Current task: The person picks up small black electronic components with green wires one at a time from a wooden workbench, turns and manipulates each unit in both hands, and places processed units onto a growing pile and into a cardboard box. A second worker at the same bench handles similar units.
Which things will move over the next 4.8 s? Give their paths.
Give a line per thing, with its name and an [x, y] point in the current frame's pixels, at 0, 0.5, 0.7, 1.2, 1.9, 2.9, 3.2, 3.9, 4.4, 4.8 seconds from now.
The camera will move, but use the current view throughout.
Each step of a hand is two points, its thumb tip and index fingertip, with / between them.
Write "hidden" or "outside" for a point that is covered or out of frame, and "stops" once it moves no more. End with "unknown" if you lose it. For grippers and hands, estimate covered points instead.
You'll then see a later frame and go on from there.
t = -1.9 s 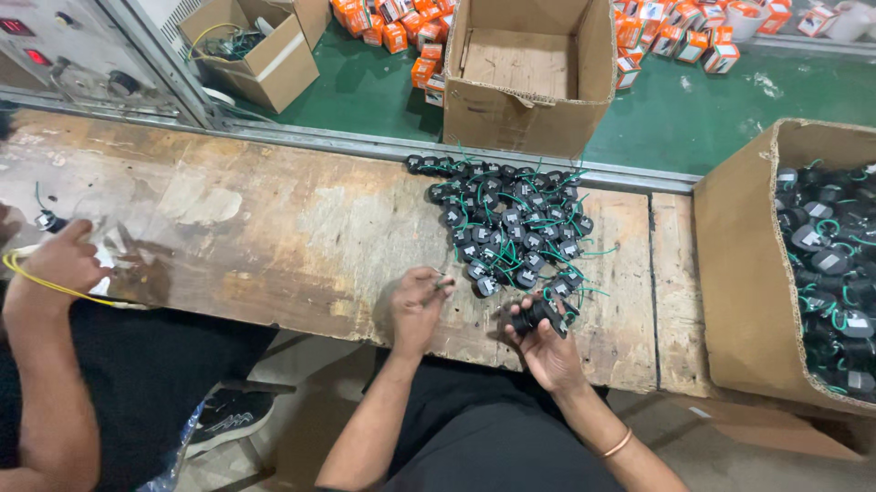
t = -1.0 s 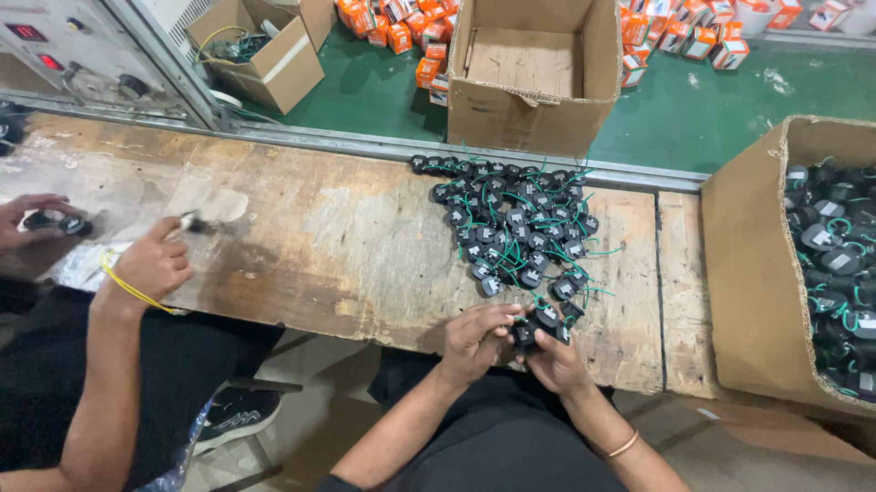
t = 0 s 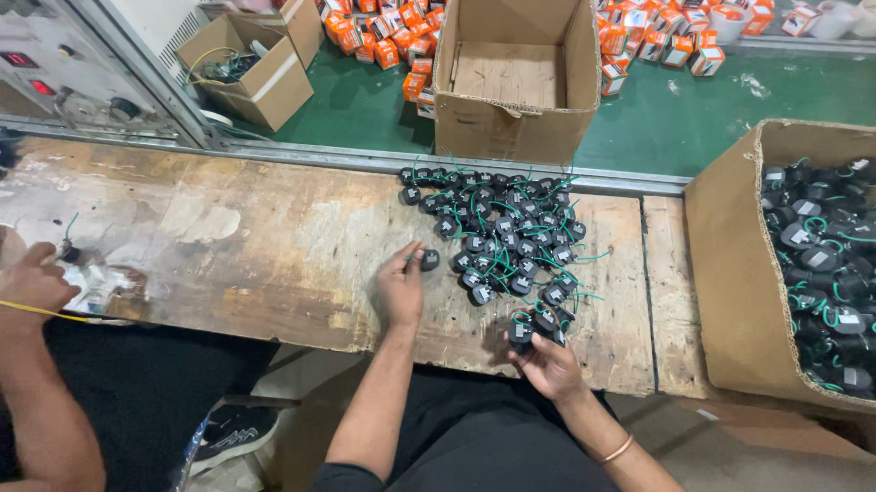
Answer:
black component with green wire: [428, 258] [518, 333] [511, 330] [535, 323] hidden hidden hidden hidden hidden hidden
black component with green wire: [480, 294] [480, 294] [480, 294] [480, 294] [480, 294] [480, 294] [469, 297] [518, 347] [524, 340] [527, 341]
left hand: [425, 247]/[424, 229] [507, 314]/[508, 307] [503, 330]/[499, 324] [472, 280]/[461, 267] [499, 295]/[483, 261] [480, 280]/[481, 273] [471, 280]/[470, 274] [527, 332]/[523, 322] [502, 305]/[498, 294] [476, 286]/[470, 279]
right hand: [534, 333]/[526, 302] [527, 340]/[530, 304] [518, 343]/[535, 301] [546, 326]/[541, 294] [528, 350]/[533, 305] [801, 215]/[830, 175] [778, 265]/[795, 241] [508, 352]/[515, 326] [502, 341]/[521, 296] [506, 339]/[522, 298]

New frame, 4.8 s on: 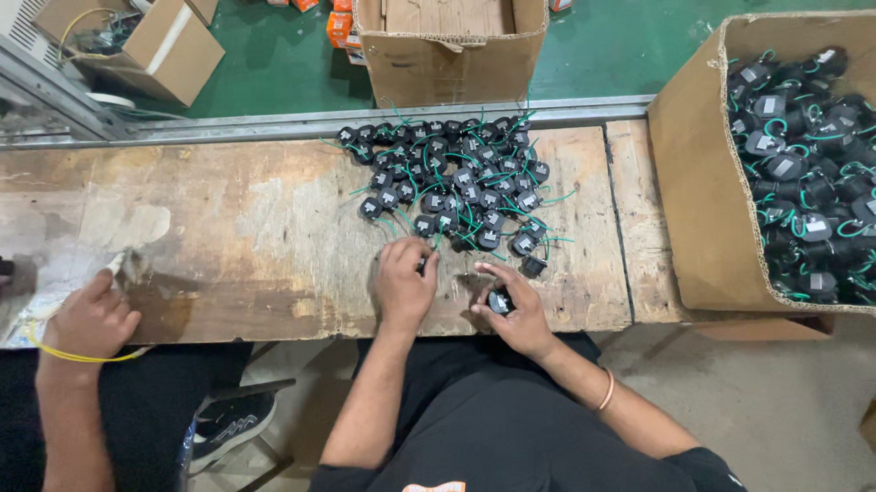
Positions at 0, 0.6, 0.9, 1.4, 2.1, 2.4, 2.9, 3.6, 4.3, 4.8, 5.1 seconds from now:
black component with green wire: [501, 301] [513, 297] [522, 307] [619, 317] [513, 343] [504, 343] [516, 333] hidden hidden hidden hidden
black component with green wire: [426, 225] [426, 225] [424, 242] stops
left hand: [436, 257]/[428, 251] [408, 261]/[410, 245] [408, 270]/[417, 254] [445, 288]/[456, 261] [507, 328]/[508, 318] [485, 331]/[498, 318] [487, 343]/[496, 322] [404, 282]/[402, 256] [415, 287]/[416, 273] [412, 291]/[411, 278] [413, 292]/[411, 278]
right hand: [476, 308]/[486, 263] [504, 315]/[539, 239] [517, 321]/[573, 255] [594, 323]/[716, 311] [511, 350]/[542, 321] [503, 351]/[537, 307] [511, 341]/[555, 311] [640, 282]/[638, 249] [737, 318]/[726, 320] [719, 304]/[716, 299] [723, 301]/[713, 301]

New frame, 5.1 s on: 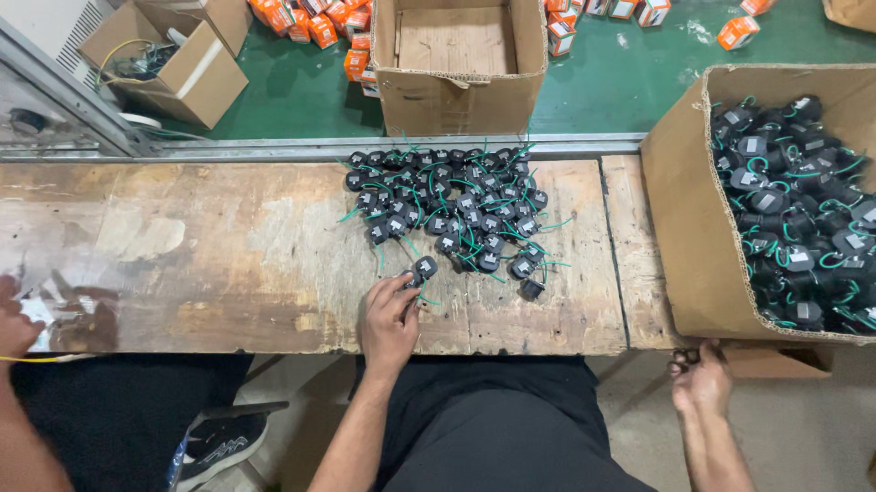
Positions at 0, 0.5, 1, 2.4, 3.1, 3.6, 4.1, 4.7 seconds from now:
black component with green wire: [412, 279] [410, 275] [406, 280] [489, 337] [497, 319] [494, 322] [485, 332] [506, 313]
black component with green wire: [426, 267] [426, 267] [426, 267] [443, 281] [454, 311] hidden hidden hidden
left hand: [415, 305]/[414, 291] [411, 287]/[408, 276] [405, 270]/[404, 260] [440, 293]/[446, 275] [454, 289]/[427, 261] [474, 321]/[488, 309] [485, 319]/[470, 319] [396, 256]/[378, 242]
right hand: [711, 324]/[702, 324] [670, 340]/[644, 347] [520, 366]/[531, 370] [487, 341]/[479, 320] [488, 337]/[489, 291] [481, 329]/[485, 300] [479, 336]/[480, 314] [483, 324]/[502, 289]

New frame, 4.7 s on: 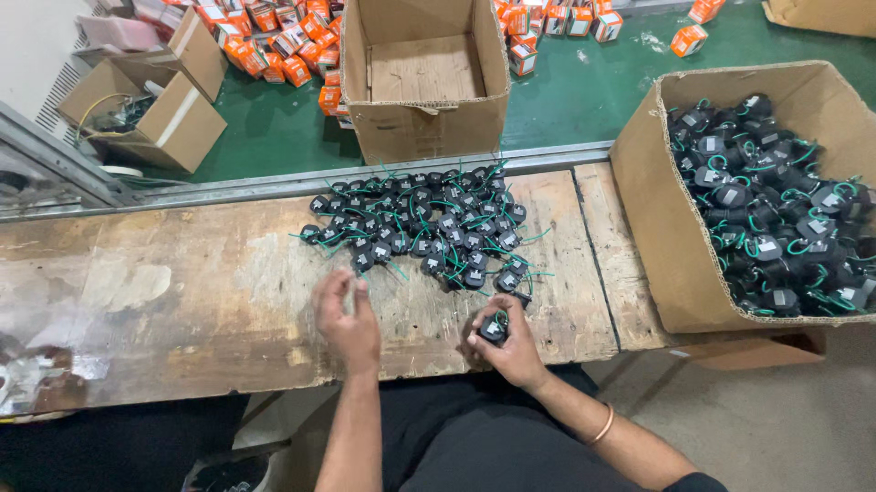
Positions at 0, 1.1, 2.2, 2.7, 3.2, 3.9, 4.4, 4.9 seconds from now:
black component with green wire: [494, 328] [490, 327] [494, 345] [487, 340] [499, 346] [496, 346] [494, 355] [501, 317]
left hand: [377, 282]/[359, 271] [376, 282]/[349, 263] [481, 347]/[483, 336] [470, 317]/[459, 311] [414, 286]/[402, 279] [477, 325]/[484, 318] [468, 344]/[453, 333] [406, 288]/[384, 261]
right hand: [469, 341]/[485, 304] [476, 340]/[473, 316] [473, 361]/[472, 338] [475, 356]/[478, 329] [472, 362]/[482, 342] [472, 355]/[474, 320] [471, 368]/[469, 340] [501, 326]/[484, 296]

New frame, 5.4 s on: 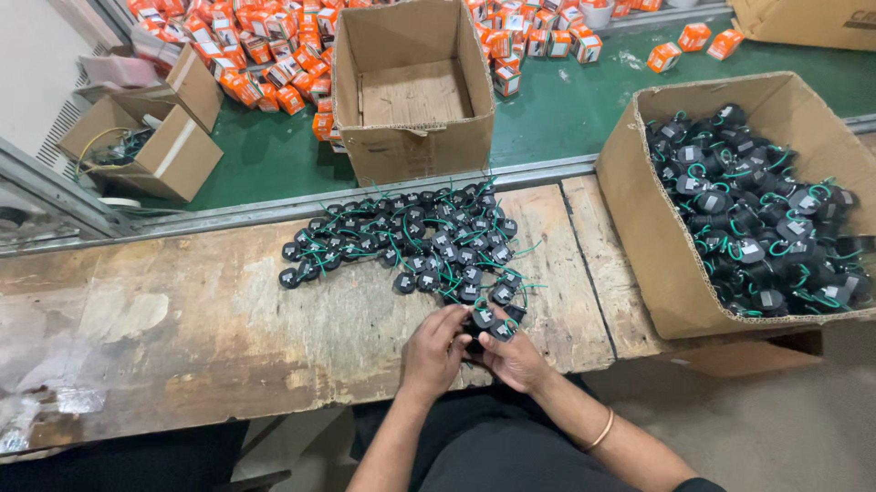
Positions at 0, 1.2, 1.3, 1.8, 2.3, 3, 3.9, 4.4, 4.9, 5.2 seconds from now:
black component with green wire: [491, 328] [495, 331] [492, 347] [493, 339] [494, 340] [794, 115] hidden hidden hidden hidden
left hand: [468, 334]/[464, 306] [461, 343]/[456, 334] [463, 338]/[448, 333] [457, 343]/[459, 333] [452, 340]/[444, 331] [428, 321]/[424, 316] [416, 325]/[414, 321] [417, 329]/[415, 325] [424, 347]/[411, 336] [499, 373]/[502, 358]
right hand: [484, 335]/[474, 306] [478, 342]/[482, 313] [469, 352]/[475, 325] [474, 354]/[484, 328] [478, 352]/[489, 323] [748, 124]/[788, 90] [706, 152]/[724, 142] [696, 164]/[700, 148] [709, 223]/[700, 205] [524, 370]/[511, 367]

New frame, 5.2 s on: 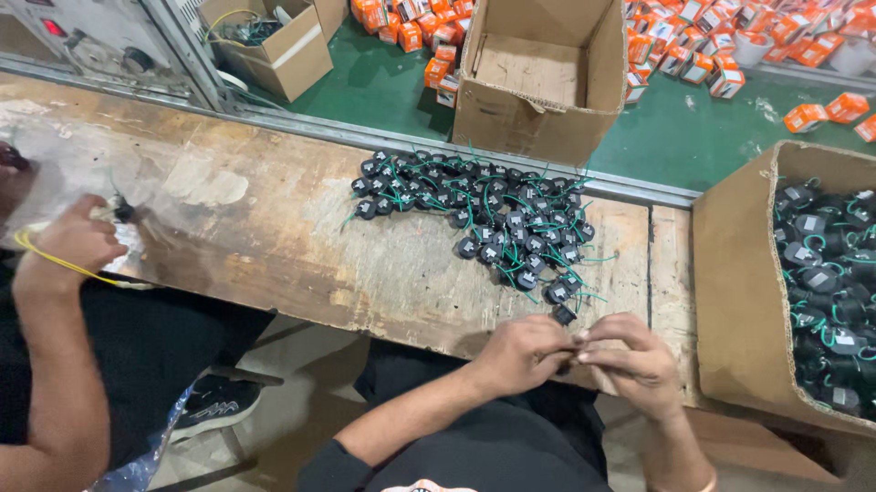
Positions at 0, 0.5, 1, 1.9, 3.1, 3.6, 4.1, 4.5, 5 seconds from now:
black component with green wire: [568, 355] [533, 350] [520, 341] [638, 334] hidden hidden hidden hidden hidden
black component with green wire: hidden hidden hidden [462, 263] [507, 336] [519, 338] [525, 327] stops
left hand: [567, 356]/[579, 342] [526, 336]/[539, 326] [527, 335]/[511, 331] [476, 263]/[466, 254] [519, 331]/[503, 322] [522, 326]/[523, 319] [507, 266]/[508, 247] [479, 267]/[480, 256] [526, 319]/[531, 309]
right hand: [591, 363]/[583, 354] [511, 357]/[513, 342] [511, 351]/[514, 320] [622, 334]/[631, 323] [497, 350]/[501, 323] [506, 345]/[507, 317] [515, 335]/[517, 308] [515, 332]/[523, 301] [512, 337]/[516, 313]

